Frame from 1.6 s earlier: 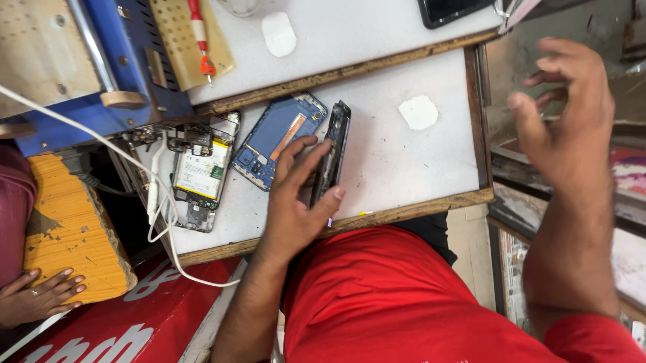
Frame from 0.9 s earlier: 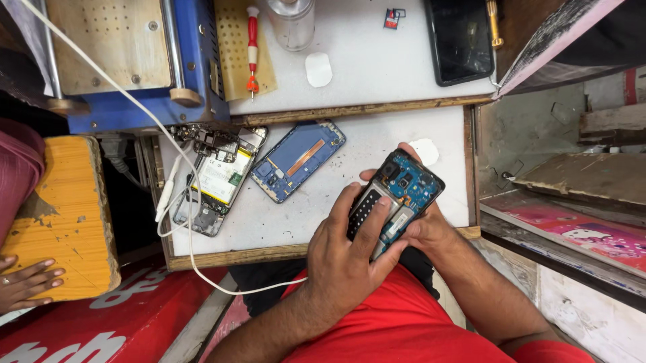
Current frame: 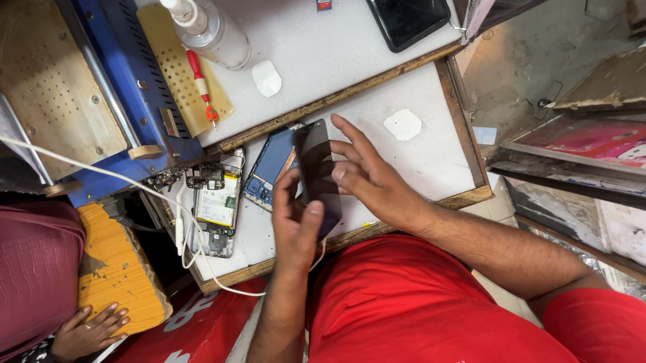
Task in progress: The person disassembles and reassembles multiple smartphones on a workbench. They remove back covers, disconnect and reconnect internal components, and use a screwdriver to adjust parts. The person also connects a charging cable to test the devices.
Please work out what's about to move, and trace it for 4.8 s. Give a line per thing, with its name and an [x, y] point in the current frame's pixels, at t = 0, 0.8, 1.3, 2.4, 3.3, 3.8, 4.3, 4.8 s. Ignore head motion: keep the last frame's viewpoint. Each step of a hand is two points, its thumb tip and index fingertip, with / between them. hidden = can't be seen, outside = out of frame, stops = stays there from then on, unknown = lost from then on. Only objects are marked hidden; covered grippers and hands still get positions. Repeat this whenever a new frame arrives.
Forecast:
phone body with blue circuit board: [311, 179] [378, 140] [364, 169] [368, 186] [373, 183] [396, 159] [390, 156] [384, 165]
white charging cable: [194, 222] [188, 231] [169, 238] stops
left hand: [322, 204]/[302, 166] [346, 208]/[334, 199] [340, 227]/[333, 211] [347, 182]/[346, 166] [347, 203]/[325, 171] [368, 225]/[353, 205] [392, 228]/[346, 183] [375, 233]/[349, 190]
right hand: [340, 169]/[337, 120] [415, 117]/[365, 97] [392, 125]/[345, 106] [374, 144]/[342, 127] [388, 137]/[356, 111] [422, 117]/[384, 91] [419, 130]/[402, 91] [388, 154]/[395, 100]

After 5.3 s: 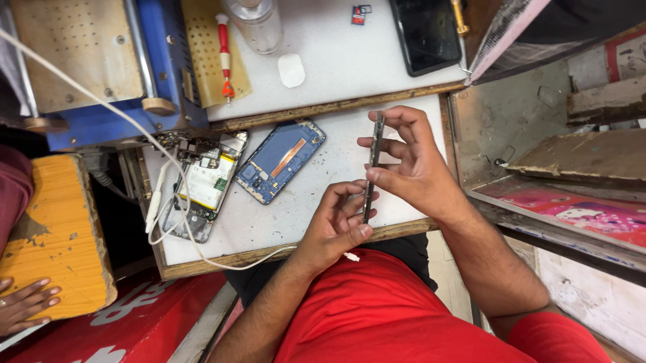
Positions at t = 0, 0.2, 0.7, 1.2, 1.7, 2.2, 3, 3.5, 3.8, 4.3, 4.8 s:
phone body with blue circuit board: [372, 167] [376, 168] [372, 166] [309, 185] [335, 187] [339, 190] [335, 188] stops
copper-backed display panel: hidden [385, 162] [385, 164] [341, 190] [390, 196] [389, 199] [385, 197] [386, 198] [387, 204] [379, 203] [305, 120]
left hand: [368, 230]/[361, 189] [369, 231]/[363, 190] [376, 225]/[364, 176] [318, 207]/[297, 161] [327, 220]/[325, 201] [364, 231]/[352, 199] [353, 209]/[350, 195] [353, 213]/[344, 190] [358, 205]/[354, 191] [345, 249]/[340, 187] [302, 146]/[290, 119]
right hand: [372, 174]/[387, 115] [379, 176]/[396, 118] [367, 183]/[390, 122] [345, 209]/[306, 173] [395, 236]/[401, 191] [396, 234]/[395, 197] [389, 231]/[382, 195] [391, 236]/[385, 199] [401, 242]/[404, 211] [403, 219]/[407, 110] [385, 167]/[381, 139]

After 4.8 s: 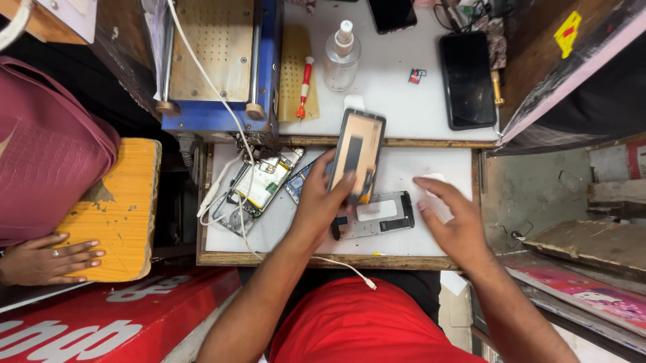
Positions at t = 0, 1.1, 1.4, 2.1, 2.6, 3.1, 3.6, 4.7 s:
phone body with blue circuit board: [376, 215] [393, 197] [414, 183] [379, 213] [409, 187] [484, 143] outside hidden
copper-backed display panel: [357, 156] [383, 108] stops
white charging cable: [249, 182] [201, 189] [212, 181] [235, 157] stops
left hand: [353, 175]/[346, 153] [223, 241]/[218, 243] [218, 242]/[214, 250] [358, 213]/[364, 198] [362, 199]/[370, 188] [316, 227]/[316, 219] [322, 223]/[322, 215] outside
right hand: [419, 208]/[420, 183] [404, 192]/[397, 187] [440, 182]/[428, 176] [436, 182]/[428, 179] [436, 191]/[419, 187] [514, 154]/[491, 149] outside outside

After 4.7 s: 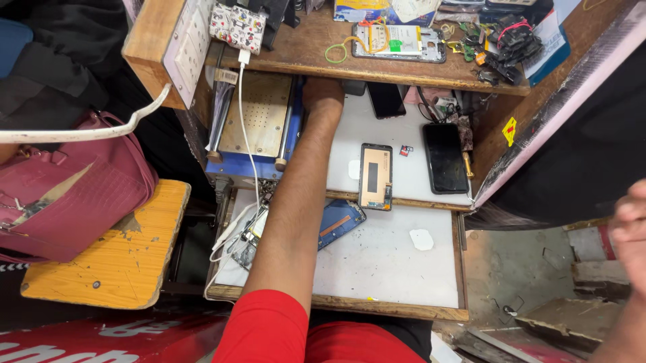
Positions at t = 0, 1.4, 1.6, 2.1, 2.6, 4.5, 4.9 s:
yellow perforated mat: hidden [313, 119] [312, 113] [320, 84] [259, 98] [219, 151] [219, 151]
left hand: [333, 76]/[329, 76] [321, 140]/[320, 140] [322, 138]/[320, 137] [339, 116]/[323, 100] [254, 99]/[252, 93] unknown
right hand: outside/[645, 206] [407, 317]/[419, 299] [407, 316]/[418, 297] [407, 315]/[421, 294] [406, 310]/[420, 289] [435, 323]/[419, 315] [427, 248]/[417, 236]

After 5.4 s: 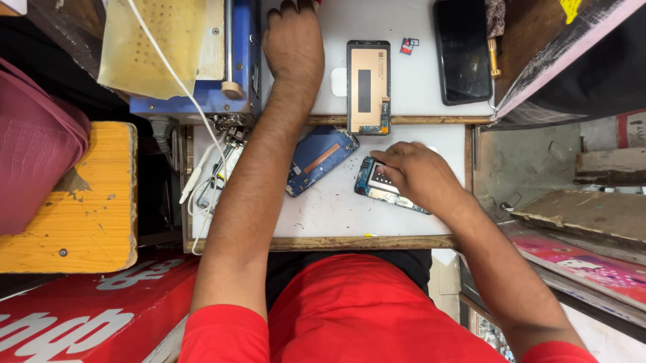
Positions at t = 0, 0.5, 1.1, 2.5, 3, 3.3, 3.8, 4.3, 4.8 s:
phone body with blue circuit board: [392, 186] [401, 198] stops
red screwdriver: [317, 5] [324, 190] [394, 172] [409, 168] hidden hidden hidden hidden hidden
left hand: [307, 22]/[301, 1] [322, 200]/[305, 173] [365, 188]/[354, 169] [366, 190]/[358, 174] [372, 191]/[377, 182] [373, 191]/[374, 185] [376, 186]/[386, 177] [375, 190]/[388, 178] [378, 191]/[394, 179]
right hand: [381, 170]/[374, 153] [372, 255]/[364, 238] [358, 261]/[354, 233] [357, 263]/[354, 234] [357, 264]/[355, 234] [358, 265]/[356, 235] [366, 265]/[359, 238] [376, 265]/[370, 246] [458, 225]/[454, 215]

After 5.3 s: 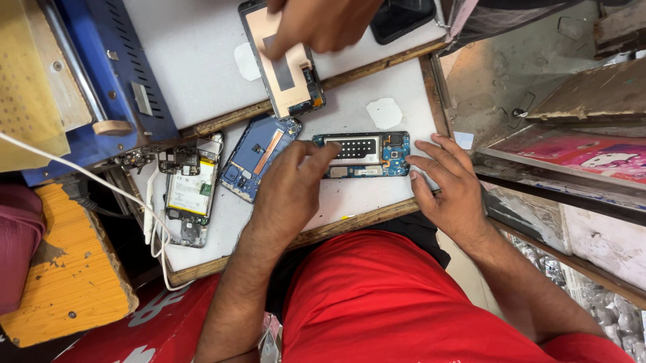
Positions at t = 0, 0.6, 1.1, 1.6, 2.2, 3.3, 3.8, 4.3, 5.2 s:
phone body with blue circuit board: [361, 154] [361, 154] [361, 154] [361, 154] [361, 154] [361, 154] [361, 154] [357, 157] [325, 161]
red screwdriver: hidden hidden hidden hidden hidden [277, 175] [284, 172] [235, 195] [197, 218]
left hand: [320, 167]/[335, 146] [314, 165]/[321, 151] [317, 164]/[317, 145] [320, 167]/[321, 154] [322, 165]/[318, 156] [294, 172]/[264, 159] [300, 172]/[272, 159] [251, 190]/[207, 186] [214, 210]/[168, 212]
right hand: [415, 174]/[410, 160] [414, 173]/[408, 158] [415, 174]/[409, 158] [392, 194]/[389, 170] [408, 180]/[408, 157] [416, 172]/[413, 158] [414, 173]/[410, 159] [368, 179]/[362, 168] [314, 166]/[313, 157]

